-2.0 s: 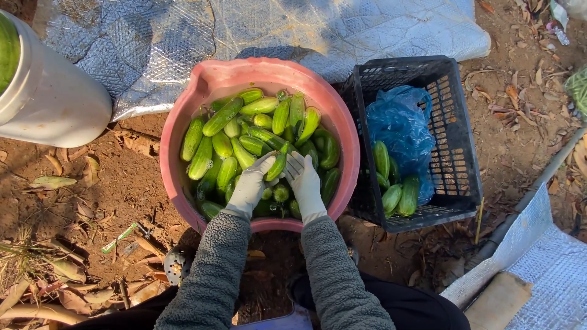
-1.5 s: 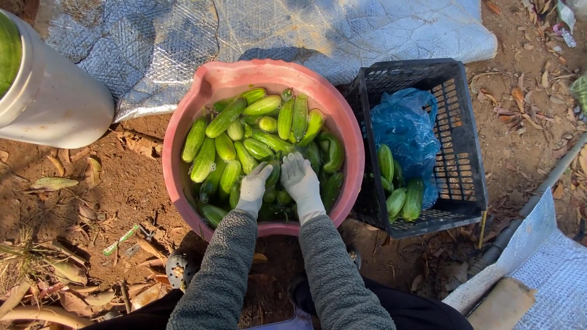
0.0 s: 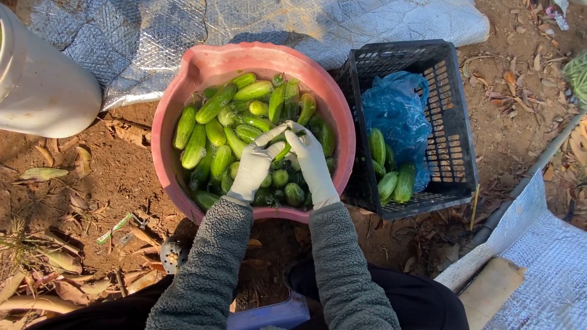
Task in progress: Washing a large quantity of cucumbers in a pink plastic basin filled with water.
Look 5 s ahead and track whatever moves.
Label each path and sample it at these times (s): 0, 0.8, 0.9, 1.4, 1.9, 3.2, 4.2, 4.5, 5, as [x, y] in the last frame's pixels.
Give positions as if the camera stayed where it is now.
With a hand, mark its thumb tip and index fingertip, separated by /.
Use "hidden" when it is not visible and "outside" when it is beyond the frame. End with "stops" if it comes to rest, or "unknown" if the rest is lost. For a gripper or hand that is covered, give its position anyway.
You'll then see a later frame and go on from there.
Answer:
small dark green cucumber: [285, 148] [391, 155] [388, 157] [407, 150] stops
long green cucumber: hidden hidden hidden hidden hidden [260, 164] [275, 177] [290, 164] [265, 158]
left hand: [275, 141]/[275, 129] [264, 158]/[264, 156] [266, 163]/[266, 162] [269, 178]/[265, 171] [266, 174]/[262, 166] [256, 156]/[246, 151] [285, 162]/[281, 154] [293, 176]/[284, 159] [258, 156]/[259, 154]
right hand: [288, 133]/[293, 124] [406, 156]/[406, 156] [401, 158]/[402, 157] [296, 154]/[297, 147] [267, 184]/[276, 165] [281, 152]/[274, 150] [272, 136]/[282, 123] [318, 127]/[298, 132] [297, 149]/[288, 147]

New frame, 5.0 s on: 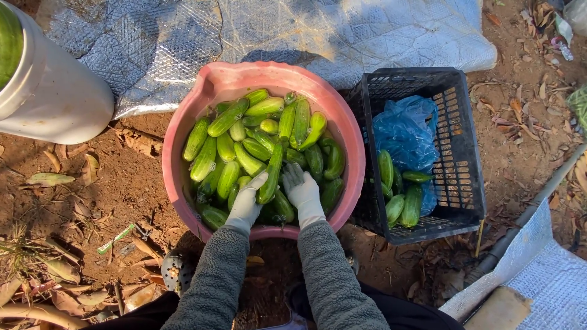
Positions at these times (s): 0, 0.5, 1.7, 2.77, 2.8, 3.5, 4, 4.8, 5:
long green cucumber: [271, 174] [274, 168] [274, 167] [286, 179] [288, 179] [271, 171] [272, 168] [293, 184] [282, 174]
left hand: [265, 173]/[265, 169] [279, 171]/[277, 161] [270, 168]/[272, 162] [284, 173]/[291, 177] [284, 173]/[291, 178] [265, 168]/[265, 172] [264, 166]/[260, 170] [302, 188]/[295, 174] [283, 177]/[276, 168]
right hand: [303, 166]/[294, 163] [272, 169]/[273, 154] [303, 161]/[296, 155] [311, 136]/[312, 134] [314, 136]/[311, 135] [304, 160]/[293, 154] [291, 154]/[286, 149] [322, 140]/[310, 135] [320, 147]/[304, 138]

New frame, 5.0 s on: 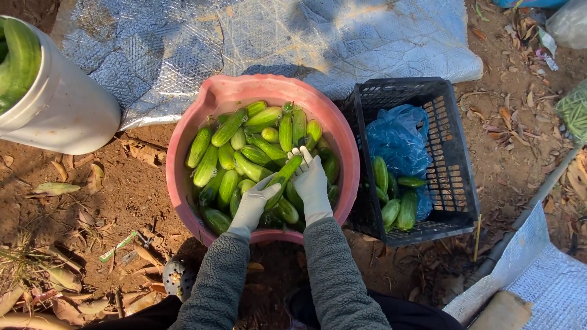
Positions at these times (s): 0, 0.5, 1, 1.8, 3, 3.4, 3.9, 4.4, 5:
long green cucumber: [282, 181] [272, 180] [271, 178] [280, 182] [279, 186] [274, 172] [262, 179] [273, 177] [275, 180]
left hand: [282, 183]/[275, 175] [269, 177]/[266, 177] [267, 175]/[265, 175] [264, 176]/[267, 172] [272, 178]/[267, 181] [269, 173]/[266, 172] [267, 169]/[275, 161] [261, 168]/[264, 168] [265, 170]/[262, 177]
right hand: [317, 155]/[302, 147] [301, 169]/[291, 163] [298, 169]/[287, 159] [314, 160]/[301, 153] [303, 163]/[295, 161] [309, 172]/[298, 166] [271, 160]/[265, 150] [279, 173]/[287, 161] [279, 176]/[288, 173]

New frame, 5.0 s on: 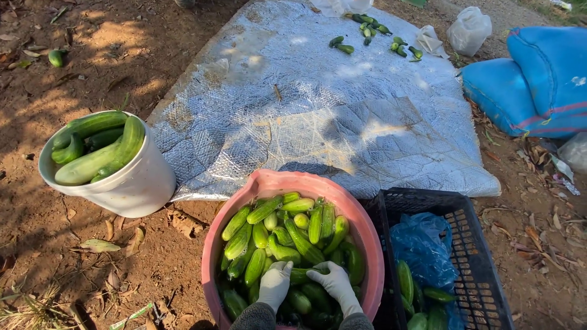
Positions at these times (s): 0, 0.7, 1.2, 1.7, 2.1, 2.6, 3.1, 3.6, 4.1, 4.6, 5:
long green cucumber: [301, 275] [304, 274] [302, 274] [299, 274] [299, 258] [290, 250] [294, 257] [292, 254] [302, 257] [298, 271] [296, 275]
left hand: [292, 264]/[288, 270] [302, 273]/[287, 263] [299, 269]/[285, 262] [290, 262]/[278, 263] [286, 254]/[288, 255] [278, 249]/[274, 257] [290, 255]/[283, 262] [285, 253]/[278, 261] [290, 253]/[292, 263] [289, 262]/[283, 258] [291, 264]/[278, 259]
right hand: [307, 272]/[315, 270] [320, 260]/[324, 267] [317, 261]/[319, 270] [308, 263]/[322, 269] [332, 249]/[323, 249] [320, 262]/[313, 258] [314, 253]/[306, 247] [325, 267]/[318, 260] [307, 250]/[329, 232] [315, 262]/[312, 271] [301, 269]/[309, 270]

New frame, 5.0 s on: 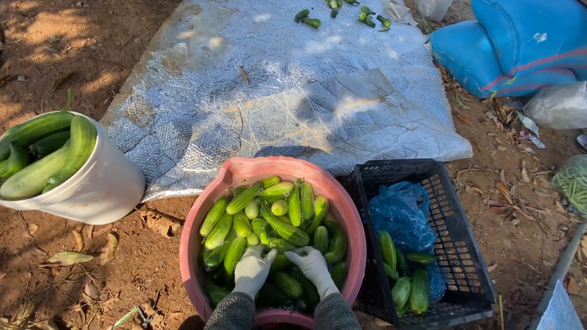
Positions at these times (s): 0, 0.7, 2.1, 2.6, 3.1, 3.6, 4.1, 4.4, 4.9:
long green cucumber: [282, 260] [283, 262] [279, 265] [281, 263] [269, 262] [274, 265] [279, 269] [278, 267] [277, 263]
left hand: [275, 251]/[262, 247] [269, 253]/[261, 260] [268, 253]/[264, 251] [280, 261]/[270, 258] [274, 250]/[264, 250] [273, 254]/[262, 251] [277, 263]/[263, 256] [274, 259]/[260, 249] [267, 257]/[261, 248]
right hand: [285, 254]/[294, 254] [298, 247]/[304, 247] [293, 255]/[297, 258] [301, 242]/[303, 245] [295, 242]/[283, 240] [280, 271]/[290, 255] [290, 253]/[296, 255] [282, 272]/[292, 262] [286, 267]/[292, 254]

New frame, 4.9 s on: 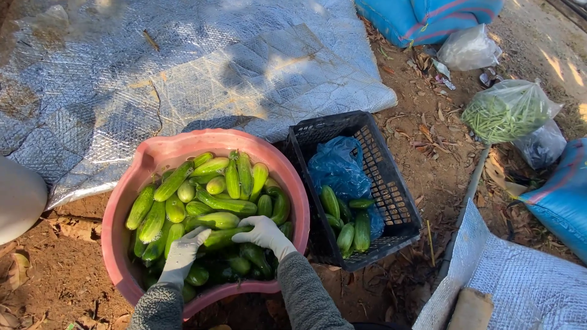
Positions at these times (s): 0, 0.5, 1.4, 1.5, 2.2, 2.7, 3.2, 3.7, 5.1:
left hand: [212, 235]/[206, 227] [214, 232]/[210, 220] [218, 231]/[211, 228] [215, 232]/[210, 223] [217, 246]/[210, 230] [222, 253]/[211, 242] [225, 252]/[213, 242] [234, 248]/[218, 240] [232, 243]/[219, 240]
right hand: [232, 239]/[239, 226] [234, 238]/[237, 221] [237, 230]/[240, 225] [237, 222]/[241, 222] [236, 242]/[239, 233] [238, 239]/[248, 230] [242, 224]/[246, 224] [248, 212]/[244, 214] [228, 223]/[236, 226]

